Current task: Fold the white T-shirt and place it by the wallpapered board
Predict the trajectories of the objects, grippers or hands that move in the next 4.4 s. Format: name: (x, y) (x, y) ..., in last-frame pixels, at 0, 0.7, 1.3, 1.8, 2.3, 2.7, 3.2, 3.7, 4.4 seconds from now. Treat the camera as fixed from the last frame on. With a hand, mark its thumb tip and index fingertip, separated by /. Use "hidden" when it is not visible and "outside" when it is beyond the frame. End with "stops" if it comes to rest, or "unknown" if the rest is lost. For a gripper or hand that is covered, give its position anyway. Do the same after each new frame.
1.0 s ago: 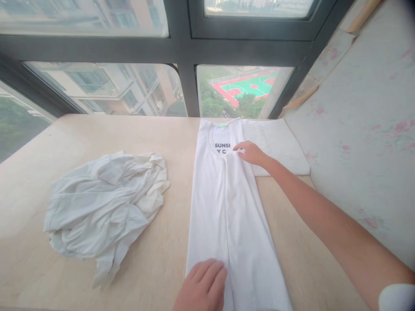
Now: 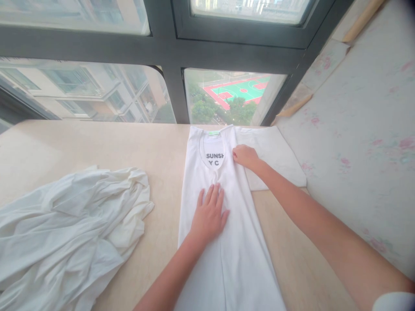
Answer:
white T-shirt with black lettering: (219, 211) (218, 209) (215, 213) (206, 218) (206, 219) (206, 217) (208, 216) (208, 211) (211, 229)
left hand: (227, 209)/(224, 191) (227, 210)/(224, 191) (222, 211)/(219, 192) (212, 215)/(211, 195) (210, 209)/(211, 193) (223, 202)/(222, 185) (221, 201)/(221, 187) outside outside
right hand: (236, 156)/(234, 157) (237, 151)/(237, 151) (232, 180)/(228, 176) (231, 180)/(230, 181) (235, 186)/(226, 177) (230, 201)/(230, 187) (246, 228)/(243, 215) outside outside

